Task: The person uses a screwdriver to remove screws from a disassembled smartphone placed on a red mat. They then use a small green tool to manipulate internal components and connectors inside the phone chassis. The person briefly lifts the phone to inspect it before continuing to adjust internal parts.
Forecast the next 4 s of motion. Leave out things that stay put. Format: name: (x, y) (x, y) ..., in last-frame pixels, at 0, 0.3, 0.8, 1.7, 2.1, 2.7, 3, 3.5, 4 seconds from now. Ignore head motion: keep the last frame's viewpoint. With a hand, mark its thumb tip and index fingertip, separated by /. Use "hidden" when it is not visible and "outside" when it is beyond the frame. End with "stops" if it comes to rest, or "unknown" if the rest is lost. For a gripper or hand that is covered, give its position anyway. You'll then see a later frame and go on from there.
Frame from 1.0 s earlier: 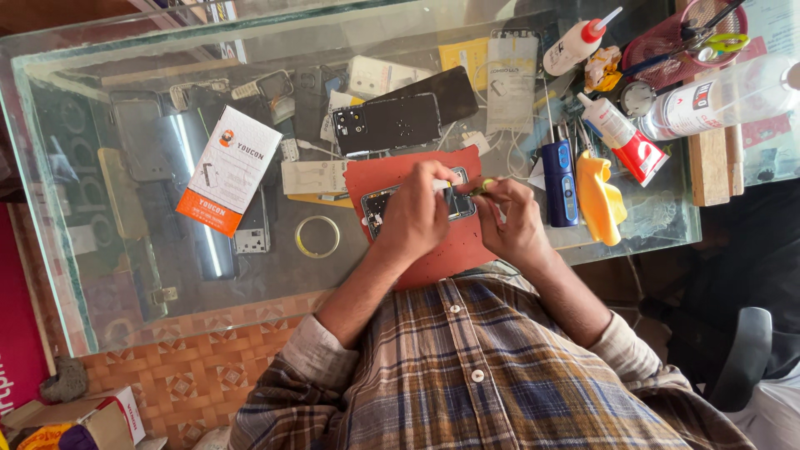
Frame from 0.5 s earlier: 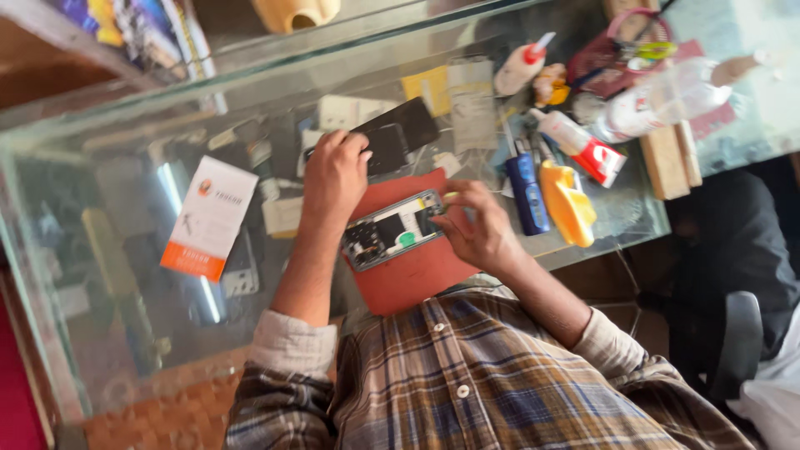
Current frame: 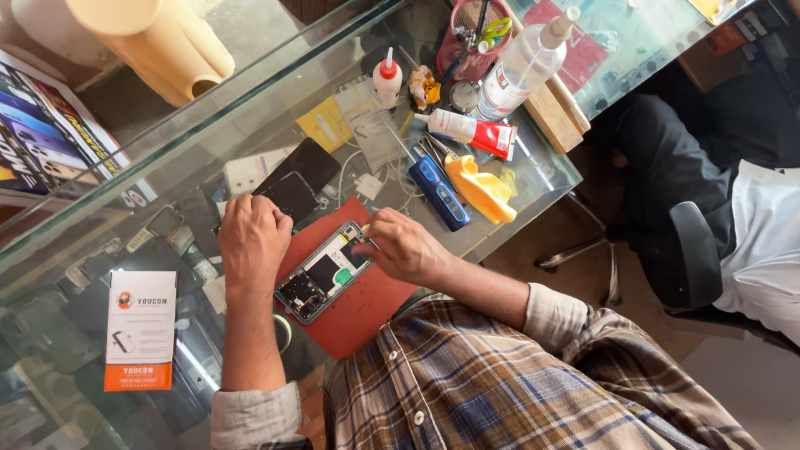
green precision screwdriver: (364, 233) (354, 235) (360, 237) (376, 226) (433, 226) (416, 237) (384, 209) (369, 193) (362, 196)
left hand: (276, 209)/(268, 213) (270, 214)/(262, 217) (269, 214)/(257, 209) (329, 249)/(303, 244) (373, 255)/(340, 247) (387, 252)/(357, 244) (368, 228)/(340, 218) (347, 228)/(327, 202) (345, 229)/(324, 205)
right hand: (359, 250)/(364, 237) (358, 254)/(357, 242) (364, 250)/(360, 238) (377, 236)/(387, 222) (416, 241)/(455, 217) (401, 249)/(436, 233) (383, 217)/(398, 206) (373, 205)/(379, 184) (365, 207)/(371, 185)

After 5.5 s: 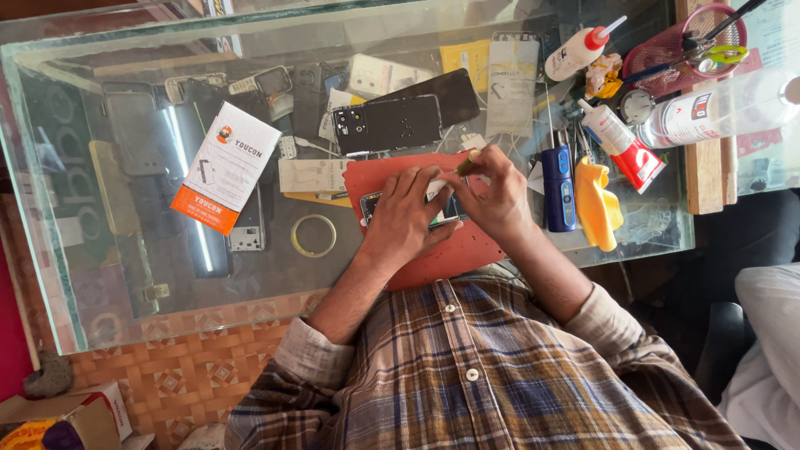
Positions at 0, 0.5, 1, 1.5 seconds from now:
green precision screwdriver: (466, 164) (465, 164) (562, 174) (558, 191)
left hand: (456, 225)/(446, 187) (458, 226)/(449, 186) (439, 174)/(437, 178) (445, 175)/(441, 175)
right hand: (451, 173)/(475, 153) (456, 170)/(477, 154) (535, 179)/(594, 173) (534, 195)/(589, 186)

